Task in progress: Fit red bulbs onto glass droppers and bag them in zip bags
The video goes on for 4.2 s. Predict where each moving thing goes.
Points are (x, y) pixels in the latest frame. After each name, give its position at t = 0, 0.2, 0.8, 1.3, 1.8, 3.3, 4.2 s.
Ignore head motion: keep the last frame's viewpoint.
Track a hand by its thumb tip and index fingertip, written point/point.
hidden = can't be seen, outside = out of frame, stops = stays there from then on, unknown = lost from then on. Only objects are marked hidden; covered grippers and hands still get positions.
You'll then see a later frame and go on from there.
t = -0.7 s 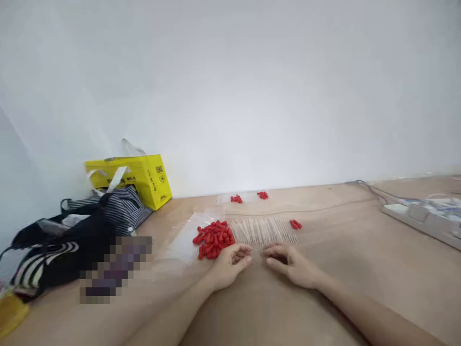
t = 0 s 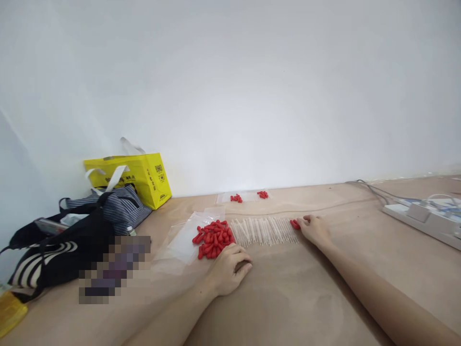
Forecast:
red rubber bulb: (297, 223) (295, 223) (305, 218) hidden hidden (262, 247) (267, 253)
glass dropper tube: hidden hidden hidden hidden (293, 235) (250, 247) (252, 253)
left hand: (249, 266)/(254, 266) (249, 267)/(254, 266) (250, 266)/(255, 265) (250, 267)/(256, 265) (249, 266)/(255, 265) (240, 250)/(248, 247) (241, 256)/(250, 254)
right hand: (300, 219)/(302, 219) (297, 221)/(299, 223) (303, 219)/(300, 217) (291, 232)/(299, 242) (293, 234)/(298, 240) (261, 250)/(258, 250) (260, 256)/(258, 258)

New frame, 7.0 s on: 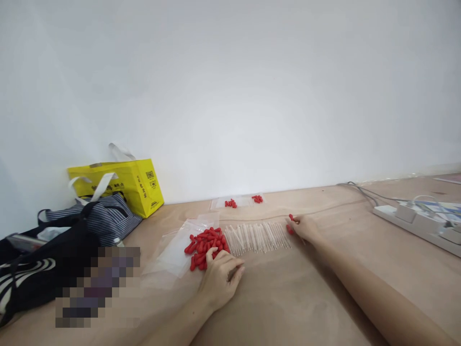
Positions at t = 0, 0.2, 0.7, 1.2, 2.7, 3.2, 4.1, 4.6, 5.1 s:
red rubber bulb: (290, 230) (290, 230) (282, 227) (276, 224) (236, 257) (237, 256) (237, 261) (240, 265) (240, 266)
glass dropper tube: hidden hidden hidden hidden (283, 236) (252, 253) (250, 259) (251, 263) (250, 264)
left hand: (242, 268)/(247, 268) (241, 267)/(246, 271) (242, 269)/(246, 272) (243, 266)/(247, 266) (240, 259)/(241, 258) (240, 258)/(245, 255) (241, 261)/(243, 265) (244, 266)/(245, 271) (244, 266)/(245, 272)
right hand: (290, 221)/(291, 228) (287, 223)/(287, 229) (284, 227)/(291, 233) (278, 226)/(281, 235) (281, 227)/(283, 235) (264, 257)/(261, 262) (266, 261)/(257, 267) (263, 264)/(257, 270) (261, 265)/(256, 272)

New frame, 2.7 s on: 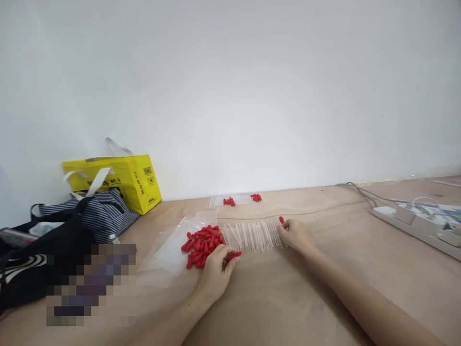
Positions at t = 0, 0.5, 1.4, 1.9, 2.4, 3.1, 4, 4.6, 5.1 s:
red rubber bulb: (233, 256) (234, 254) (235, 259) (237, 263) (238, 264) (238, 263) (283, 220) stops
glass dropper tube: (281, 235) (249, 251) (247, 258) (248, 262) (248, 263) (248, 263) (289, 230) hidden hidden
left hand: (237, 257)/(239, 257) (238, 257)/(243, 254) (239, 259)/(241, 263) (242, 264)/(243, 269) (242, 265)/(243, 271) (243, 265)/(244, 270) (224, 255)/(224, 246) (215, 245)/(215, 240) (209, 242)/(210, 243)
right hand: (280, 226)/(282, 234) (262, 256)/(259, 261) (264, 260)/(255, 265) (261, 263)/(255, 269) (259, 264)/(253, 271) (256, 263)/(252, 269) (291, 227)/(291, 231) (286, 232)/(289, 241) (283, 227)/(284, 233)

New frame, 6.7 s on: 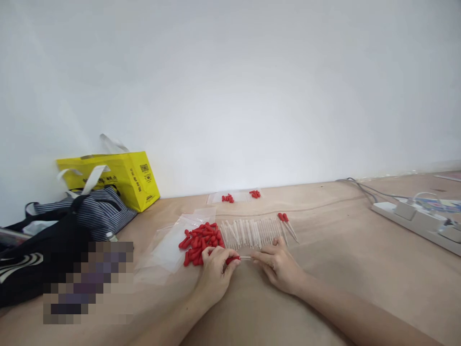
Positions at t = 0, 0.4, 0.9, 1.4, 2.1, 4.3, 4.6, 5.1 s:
red rubber bulb: (233, 259) (235, 263) (236, 262) (236, 267) (236, 269) (289, 218) stops
glass dropper tube: (246, 258) (247, 261) (248, 261) (248, 265) (246, 267) hidden hidden (298, 232)
left hand: (237, 259)/(238, 262) (240, 264)/(240, 268) (240, 262)/(241, 266) (242, 267)/(242, 272) (242, 268)/(242, 274) (218, 252)/(217, 247) (220, 251)/(221, 248) (221, 245)/(222, 247)
right hand: (258, 259)/(253, 265) (262, 262)/(256, 265) (263, 259)/(255, 262) (259, 263)/(255, 269) (256, 264)/(252, 273) (288, 234)/(290, 236) (285, 231)/(289, 233) (271, 244)/(259, 240)

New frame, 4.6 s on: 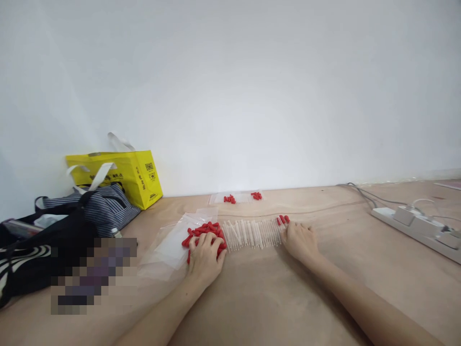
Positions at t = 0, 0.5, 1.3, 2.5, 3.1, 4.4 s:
red rubber bulb: hidden hidden (235, 251) (236, 261) (238, 264) (282, 217)
glass dropper tube: hidden (257, 237) (251, 246) (247, 259) (247, 262) (287, 228)
left hand: (222, 249)/(223, 246) (223, 244)/(224, 245) (237, 254)/(235, 255) (241, 261)/(244, 267) (243, 263)/(244, 270) (225, 251)/(227, 249)
right hand: (286, 232)/(290, 234) (272, 244)/(260, 240) (265, 250)/(256, 250) (263, 260)/(253, 262) (257, 262)/(250, 266) (284, 226)/(285, 228)

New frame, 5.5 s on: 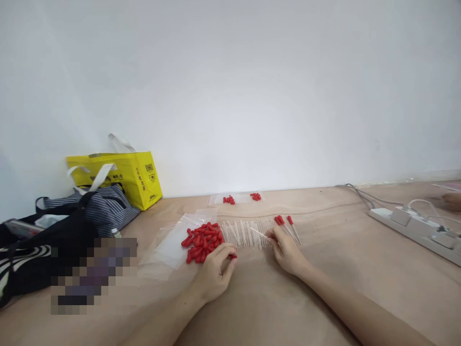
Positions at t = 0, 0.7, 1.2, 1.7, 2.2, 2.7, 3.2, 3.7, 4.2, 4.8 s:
red rubber bulb: (233, 256) (232, 253) (230, 255) (237, 263) (238, 267) (236, 262) (284, 214) (286, 219) stops
glass dropper tube: (260, 234) (246, 249) (243, 256) (247, 262) (248, 264) (248, 260) (291, 223) (290, 228) hidden hidden
red rubber bulb: hidden hidden hidden hidden hidden hidden hidden (212, 252) (234, 266) (231, 261)
left hand: (234, 259)/(238, 261) (234, 257)/(239, 252) (235, 255)/(238, 259) (240, 264)/(241, 269) (243, 267)/(243, 274) (240, 263)/(243, 267) (217, 251)/(214, 246) (215, 252)/(216, 252) (234, 269)/(239, 274) (234, 263)/(239, 261)
right hand: (271, 239)/(265, 239) (256, 254)/(252, 258) (254, 259)/(252, 266) (259, 261)/(255, 266) (258, 263)/(256, 271) (259, 261)/(252, 263) (293, 225)/(292, 224) (290, 227)/(289, 229) (279, 233)/(280, 237) (281, 232)/(281, 237)

